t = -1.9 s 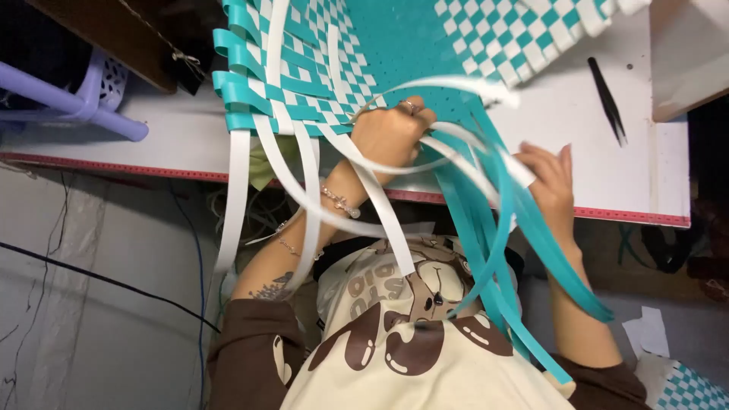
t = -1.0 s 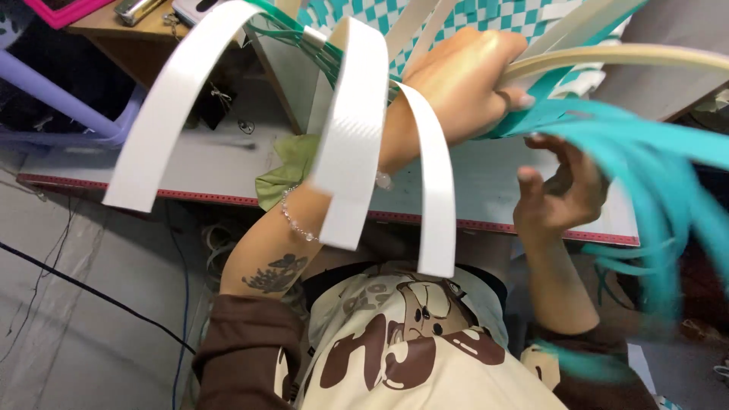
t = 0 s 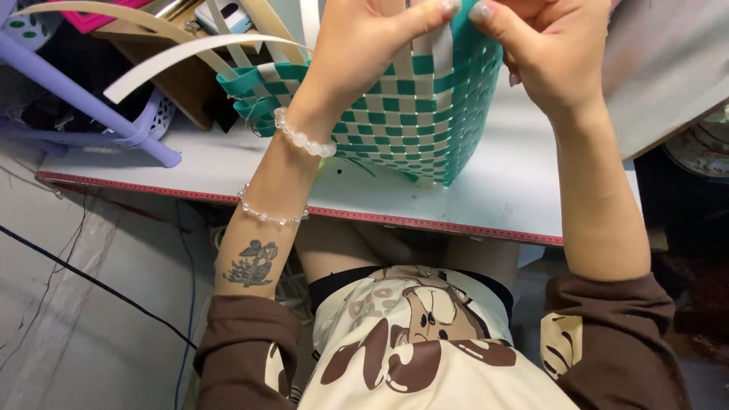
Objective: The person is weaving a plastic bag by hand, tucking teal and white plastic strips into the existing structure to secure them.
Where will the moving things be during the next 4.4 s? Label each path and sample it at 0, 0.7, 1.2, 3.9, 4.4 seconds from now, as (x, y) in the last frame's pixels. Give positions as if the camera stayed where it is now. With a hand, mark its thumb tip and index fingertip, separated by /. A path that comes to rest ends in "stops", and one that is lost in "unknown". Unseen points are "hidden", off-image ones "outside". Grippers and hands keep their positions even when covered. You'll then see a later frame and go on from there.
teal and white woven plastic bag: (393, 102) (415, 96) (418, 97) (438, 83) (447, 83)
left hand: (445, 4)/(424, 13) (441, 3)/outside outside/(424, 7) (455, 15)/(444, 0) (449, 5)/outside
right hand: (481, 1)/(513, 49) (487, 9)/(464, 9) (459, 2)/outside outside outside/(539, 9)

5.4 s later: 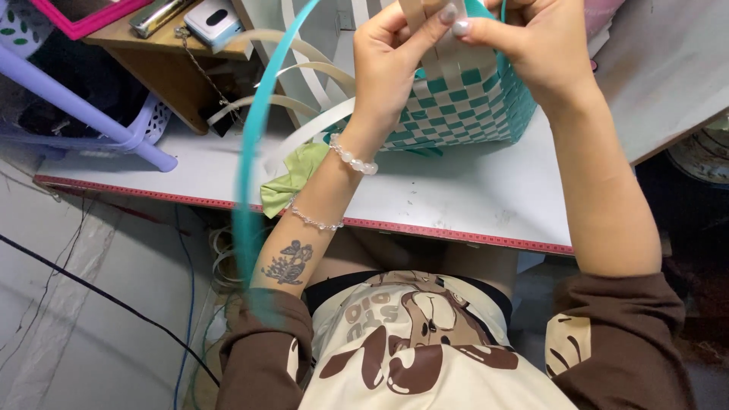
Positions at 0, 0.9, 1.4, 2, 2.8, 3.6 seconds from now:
teal and white woven plastic bag: (444, 91) (442, 94) (442, 95) (442, 95) (452, 95) (464, 93)
left hand: (445, 19)/(449, 9) (430, 12)/(422, 28) (418, 5)/(401, 30) outside/(406, 9) (423, 17)/(406, 12) (462, 64)/(423, 0)
right hand: (454, 25)/(487, 24) (441, 56)/(468, 41) (433, 46)/(457, 39) (444, 40)/(468, 34) (450, 32)/(492, 43) (480, 4)/(542, 28)

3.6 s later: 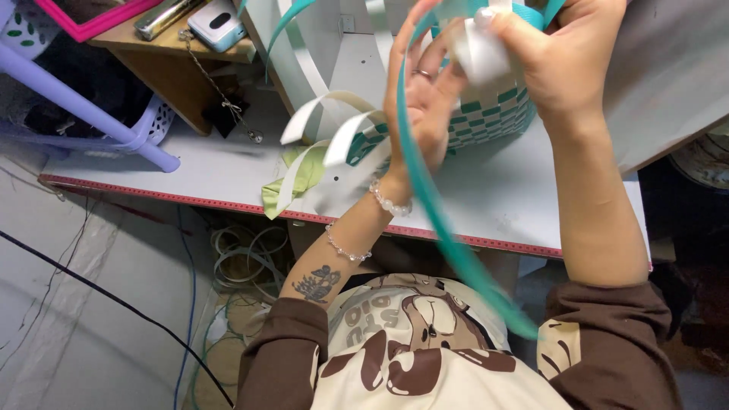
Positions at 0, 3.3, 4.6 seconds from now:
teal and white woven plastic bag: (467, 97) (440, 69) (454, 35)
left hand: (465, 68)/(427, 6) (484, 19)/(463, 4) outside

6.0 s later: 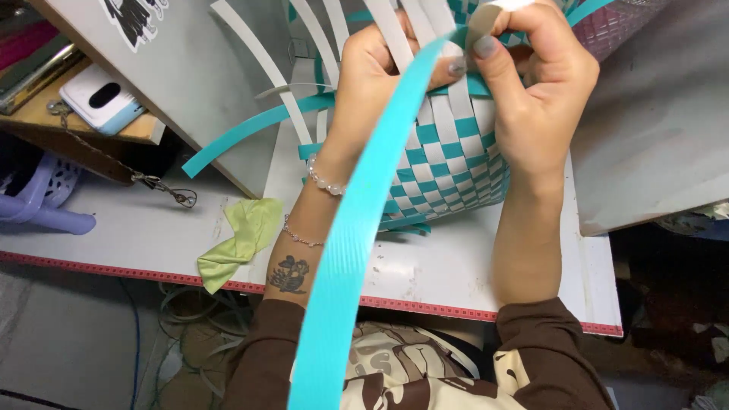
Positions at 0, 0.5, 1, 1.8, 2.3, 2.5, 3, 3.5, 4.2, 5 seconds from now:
teal and white woven plastic bag: (427, 148) (423, 150) (415, 158) (418, 149) (421, 162) (431, 161) (433, 162) (435, 168) (441, 173) (440, 186)
left hand: (460, 62)/(426, 66) (450, 53)/(434, 63) (434, 48)/(459, 20) (417, 31)/(416, 28) (438, 47)/(420, 81) (447, 56)/(436, 72) (368, 40)/(395, 74) (385, 48)/(396, 59) (411, 93)/(381, 118) (401, 164)/(386, 190)
right hand: (480, 32)/(482, 36) (468, 34)/(471, 31) (495, 16)/(498, 14) (464, 33)/(468, 16) (428, 74)/(471, 2) (436, 67)/(454, 46) (431, 72)/(452, 56) (433, 78)/(478, 60) (470, 69)/(502, 52) (457, 129)/(488, 92)

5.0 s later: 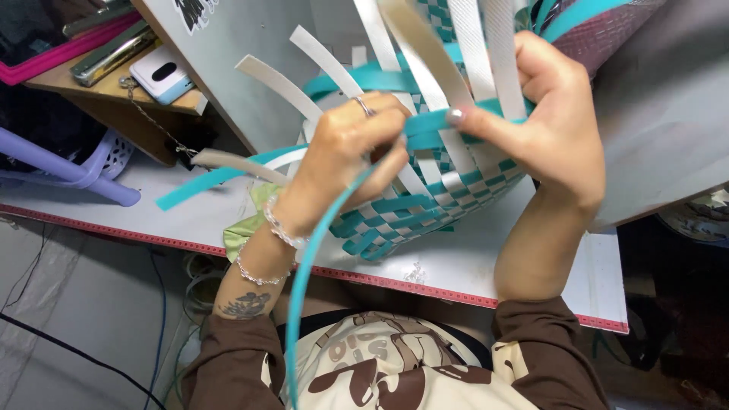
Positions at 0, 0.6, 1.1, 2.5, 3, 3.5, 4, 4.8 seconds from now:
teal and white woven plastic bag: (433, 154) (446, 134) (427, 126) (396, 146) (401, 153) (390, 172) (397, 176) (421, 162)
left hand: (400, 132)/(386, 153) (411, 173)/(395, 196) (366, 172)/(367, 171) (395, 160)/(384, 180) (405, 186)/(361, 199) (395, 201)/(377, 210) (407, 214)/(417, 191) (468, 221)/(465, 216)
right hand: (449, 105)/(476, 75) (484, 93)/(507, 97) (450, 86)/(469, 103) (378, 124)/(395, 121) (409, 105)/(412, 116) (378, 102)/(405, 124) (360, 134)/(414, 140) (443, 155)/(436, 157)

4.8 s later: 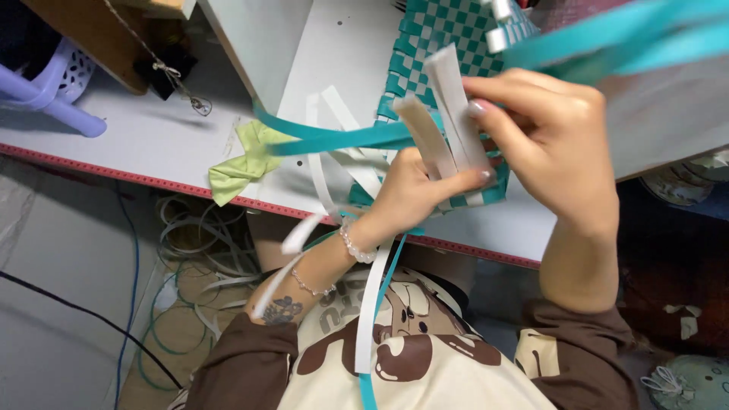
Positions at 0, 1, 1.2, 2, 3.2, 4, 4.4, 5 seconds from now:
teal and white woven plastic bag: (444, 108) (467, 113) (468, 114) (470, 112) (468, 106) (467, 103) (467, 105) (462, 109)
left hand: (486, 178)/(481, 173) (503, 198)/(491, 204) (504, 200)/(491, 201) (495, 187)/(486, 174) (496, 181)/(472, 181) (494, 186)/(471, 182) (485, 168)/(477, 168) (501, 194)/(489, 174)
right hand: (477, 101)/(466, 102) (536, 250)/(552, 231) (543, 249)/(547, 226) (621, 233)/(562, 207) (486, 172)/(497, 165) (517, 145)/(518, 156) (499, 152)/(503, 159) (486, 158)/(501, 159)

